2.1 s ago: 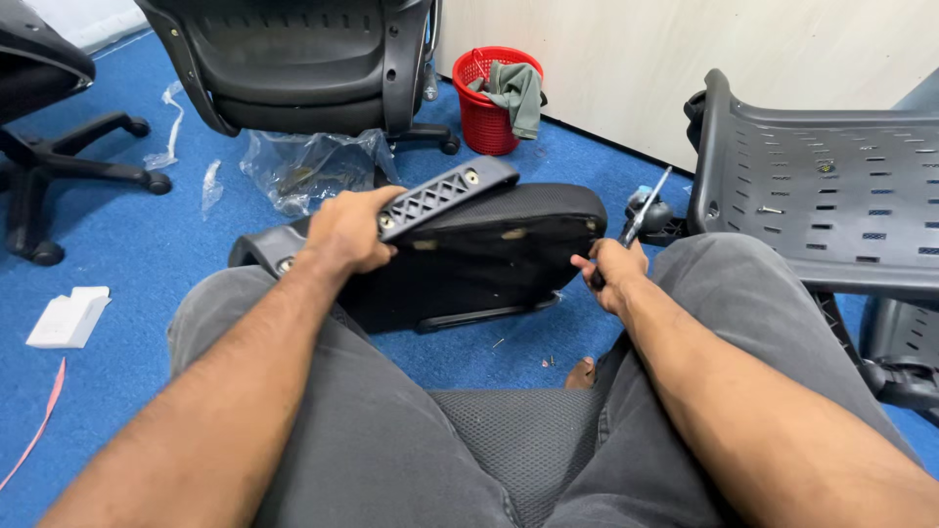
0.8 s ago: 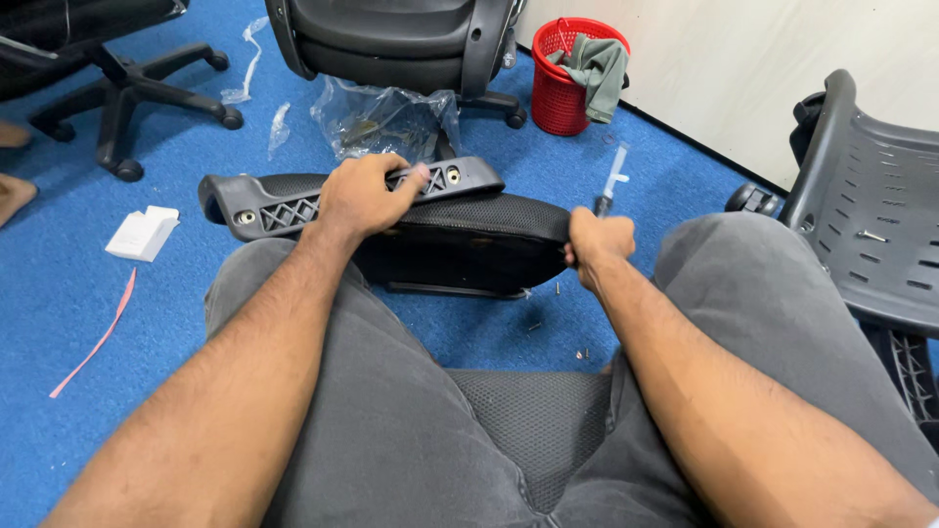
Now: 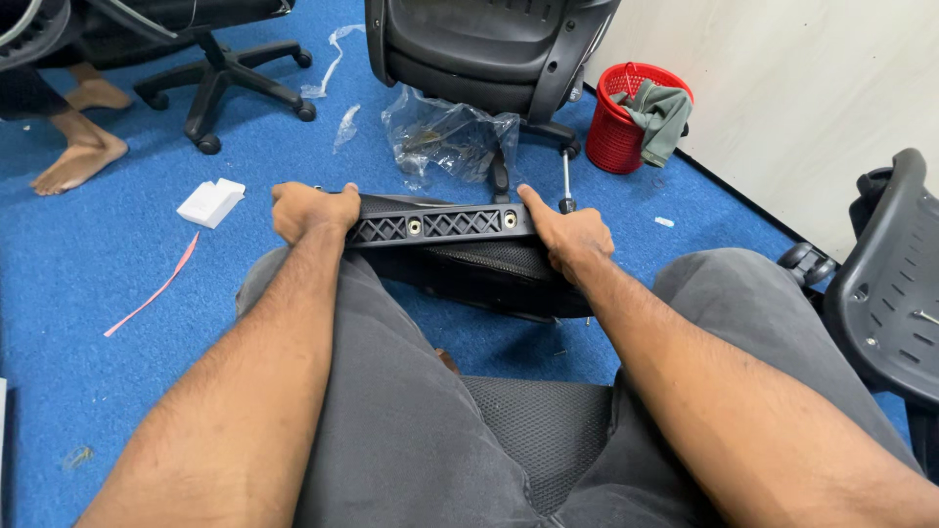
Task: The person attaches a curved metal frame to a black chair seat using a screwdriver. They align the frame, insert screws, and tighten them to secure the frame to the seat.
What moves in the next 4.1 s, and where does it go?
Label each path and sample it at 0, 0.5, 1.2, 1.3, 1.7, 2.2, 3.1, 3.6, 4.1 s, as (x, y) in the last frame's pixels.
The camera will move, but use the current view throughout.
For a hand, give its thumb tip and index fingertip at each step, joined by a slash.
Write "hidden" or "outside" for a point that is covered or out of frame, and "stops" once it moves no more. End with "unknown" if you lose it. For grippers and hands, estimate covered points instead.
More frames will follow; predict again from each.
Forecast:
curved black armrest frame with silver trim: (415, 223) (466, 148) (545, 131) (535, 131) (526, 129) (526, 97) (526, 116) (518, 108) (520, 116)
black padded chair seat: (455, 264) (455, 264) (455, 264) (455, 264) (455, 264) (455, 264) (455, 264) (455, 264) (488, 213)
black-handled screwdriver: (566, 202) (621, 219) (680, 293) (673, 292) (665, 286) (652, 294) (652, 288) stops
left hand: (353, 188)/(285, 202) (402, 162)/(339, 122) (484, 177)/(419, 159) (470, 181)/(438, 174) (465, 197)/(428, 179) (465, 197)/(414, 157) (471, 214)/(413, 142) (552, 286)/(550, 190) (554, 280)/(542, 206)
right hand: (523, 194)/(554, 242) (592, 221)/(599, 245) (650, 283)/(652, 304) (647, 282)/(649, 303) (641, 279)/(634, 295) (629, 274)/(611, 307) (629, 270)/(622, 295) stops

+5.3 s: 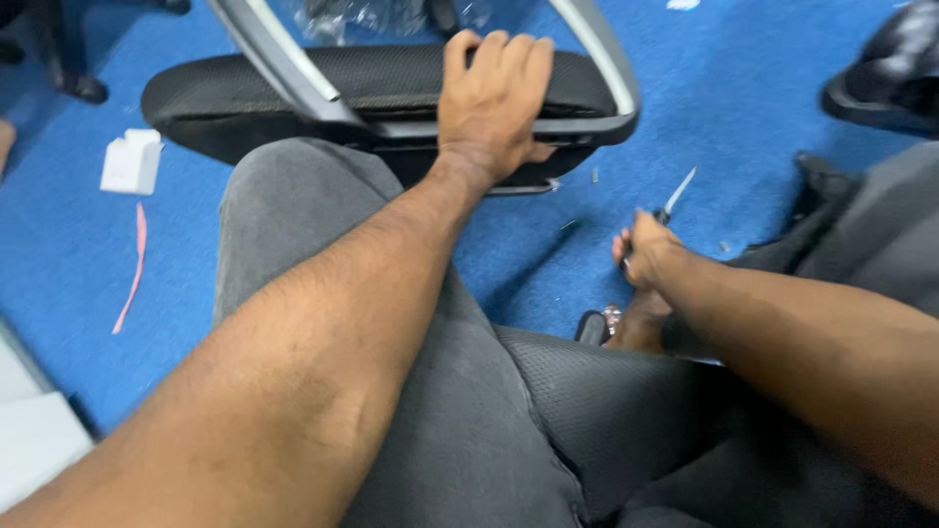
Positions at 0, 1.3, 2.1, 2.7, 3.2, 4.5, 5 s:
curved black armrest frame with silver trim: (279, 59) (273, 64) outside outside (391, 49) (466, 32) (473, 40)
black padded chair seat: (393, 110) (377, 89) (452, 140) (622, 200) hidden outside outside
black-handled screwdriver: (662, 217) (639, 221) (666, 166) outside hidden outside (899, 24)
small metal screw: hidden (595, 229) hidden hidden hidden outside (786, 1)
left hand: (543, 147)/(544, 46) (549, 158)/(543, 44) (558, 189)/(553, 102) (616, 87)/outside (718, 8)/outside (781, 92)/outside (786, 97)/(615, 1)
right hand: (637, 206)/(625, 224) (606, 214)/(609, 221) (653, 156)/(634, 158) outside unknown

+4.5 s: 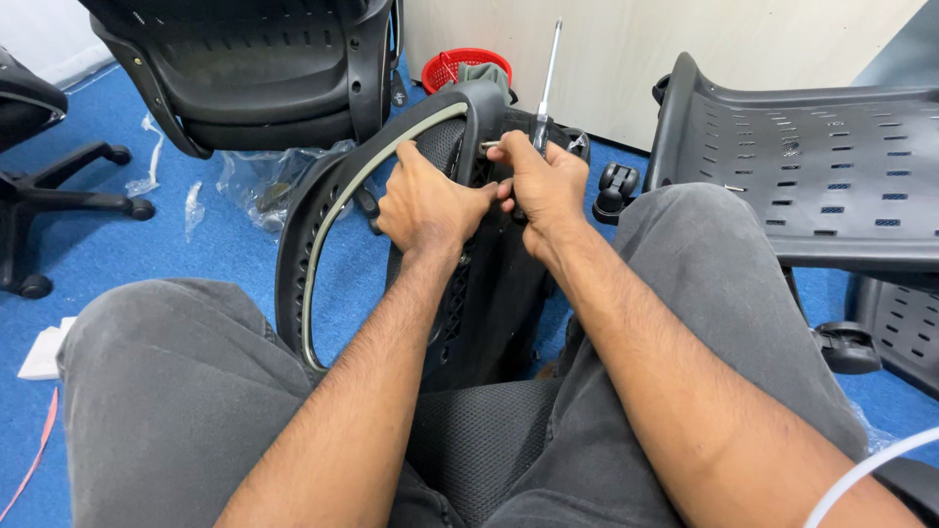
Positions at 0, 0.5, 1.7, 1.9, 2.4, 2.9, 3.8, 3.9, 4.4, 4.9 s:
curved black armrest frame with silver trim: (345, 176) (349, 179) (382, 166) (399, 155) (380, 129) (393, 118) (388, 123) (389, 119) (389, 108) (415, 108)
black padded chair seat: (491, 279) (493, 281) (519, 244) stops
black-handled screwdriver: (540, 123) (538, 156) (555, 147) (579, 152) (602, 165) (605, 167) (599, 140) (598, 136) (611, 129) (629, 154)
small metal screw: (489, 144) (491, 152) (523, 149) (543, 145) (577, 142) (587, 137) (576, 125) (574, 124) (567, 116) (589, 131)
left hand: (502, 188)/(415, 158) (505, 189)/(417, 159) (331, 169)/(376, 179) (365, 145)/(403, 148) (394, 122)/(407, 126) (420, 95)/(409, 110) (404, 99)/(436, 106) (403, 97)/(433, 106) (501, 79)/(443, 67) (571, 132)/(497, 109)
right hand: (503, 144)/(500, 155) (502, 144)/(507, 157) (531, 146)/(516, 183) (556, 140)/(540, 172) (591, 140)/(562, 159) (604, 136)/(572, 163) (575, 126)/(560, 159) (576, 126)/(558, 160) (597, 128)/(560, 155) (619, 140)/(585, 167)

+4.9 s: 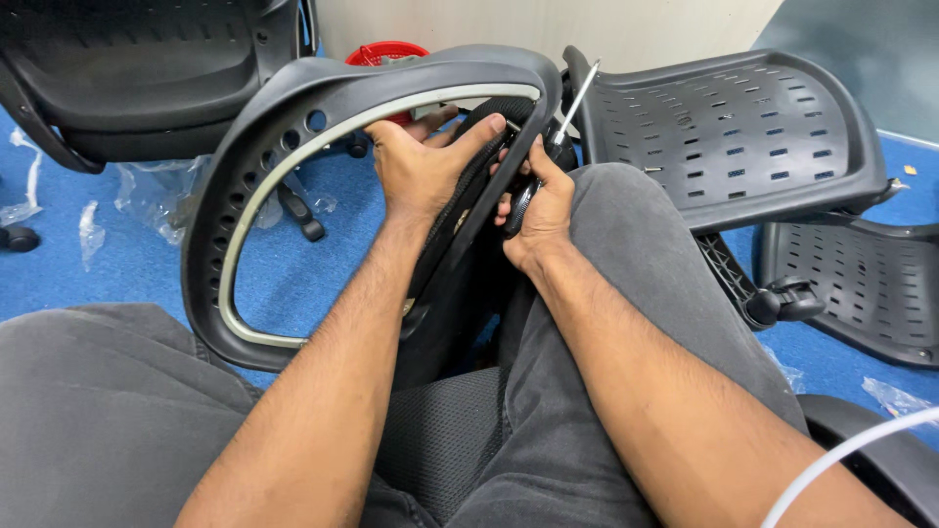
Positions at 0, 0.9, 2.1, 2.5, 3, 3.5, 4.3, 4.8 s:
curved black armrest frame with silver trim: (326, 110) (455, 114) (364, 153) (356, 174) (355, 170) (296, 305) (327, 191) (320, 152)
black-handled screwdriver: (553, 147) (573, 149) (544, 142) (556, 118) (555, 108) (571, 128) (533, 140) (528, 173)
small metal screw: (512, 126) (542, 128) hidden hidden hidden hidden (486, 152) (499, 181)
left hand: (492, 128)/(417, 107) (458, 127)/(437, 124) (493, 90)/(474, 72) (510, 80)/(483, 70) (532, 73)/(504, 80) (575, 94)/(528, 72) (466, 174)/(402, 79) (486, 201)/(437, 96)
right hand: (542, 133)/(512, 162) (546, 127)/(537, 174) (491, 126)/(494, 159) (493, 120)/(513, 119) (506, 117)/(529, 103) (517, 135)/(549, 129) (488, 165)/(523, 161) (496, 193)/(534, 186)

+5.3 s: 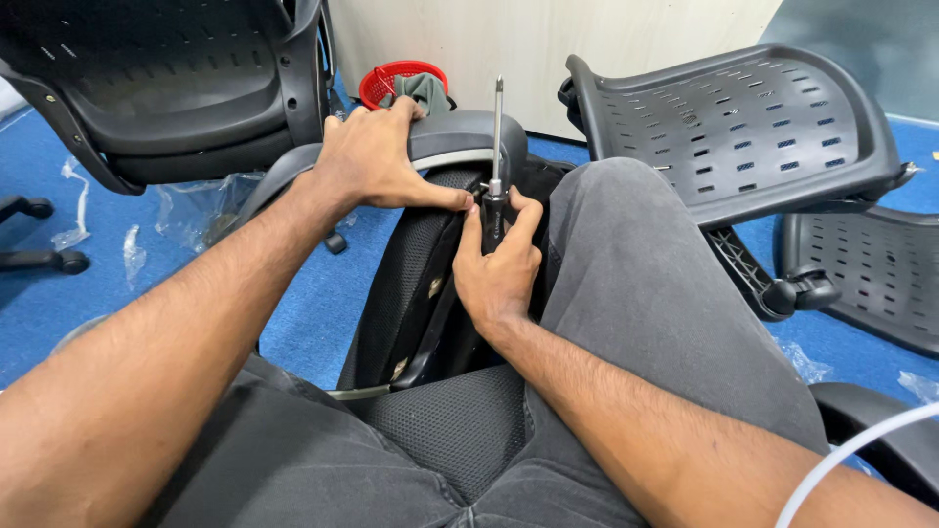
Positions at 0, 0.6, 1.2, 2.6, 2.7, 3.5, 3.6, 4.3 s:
curved black armrest frame with silver trim: (296, 166) (307, 184) (337, 181) (330, 183) (328, 184) (330, 156) (343, 162) (297, 134)
black padded chair seat: (428, 286) (428, 286) (426, 296) (410, 290) (404, 295) (413, 293) (412, 289) (402, 276)
black-handled screwdriver: (496, 183) (489, 186) (498, 174) (494, 179) (496, 179) (534, 162) (534, 154) (543, 133)
small metal screw: (477, 195) (471, 198) hidden hidden hidden hidden (503, 166) (478, 162)
left hand: (463, 210)/(413, 119) (452, 213)/(398, 134) (479, 205)/(427, 191) (457, 243)/(413, 164) (455, 277)/(406, 169) (464, 262)/(410, 166) (463, 255)/(413, 155) (431, 247)/(390, 152)
right hand: (475, 210)/(511, 195) (468, 214)/(504, 194) (477, 205)/(512, 187) (472, 203)/(501, 176) (473, 199)/(494, 180) (493, 192)/(497, 181) (495, 182)/(499, 176) (480, 161)/(528, 144)

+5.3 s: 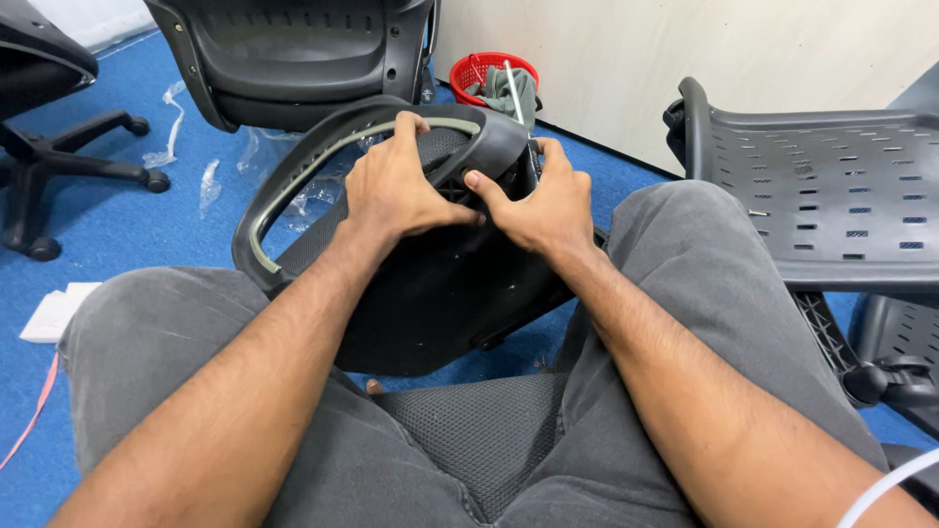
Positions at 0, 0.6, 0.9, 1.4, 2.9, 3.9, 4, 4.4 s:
curved black armrest frame with silver trim: (335, 135) (355, 106) (374, 94) (384, 82) (393, 80) (383, 78) stops
black padded chair seat: (433, 271) (446, 261) (469, 247) (475, 241) stops
black-handled screwdriver: (525, 132) (589, 182) (586, 213) (592, 227) (575, 237) (568, 223) stops
small metal screw: (468, 176) (507, 166) (526, 161) (538, 161) (543, 161) stops
left hand: (471, 218)/(415, 131) (512, 190)/(453, 149) (526, 183)/(472, 141) (533, 181)/(479, 141) (542, 177)/(484, 144) stops
right hand: (474, 180)/(533, 150) (580, 200)/(578, 234) (594, 237)/(607, 230) (599, 250)/(610, 240) (586, 251)/(574, 269) (586, 241)/(563, 253) (580, 249)/(558, 264) (580, 253)/(563, 269)

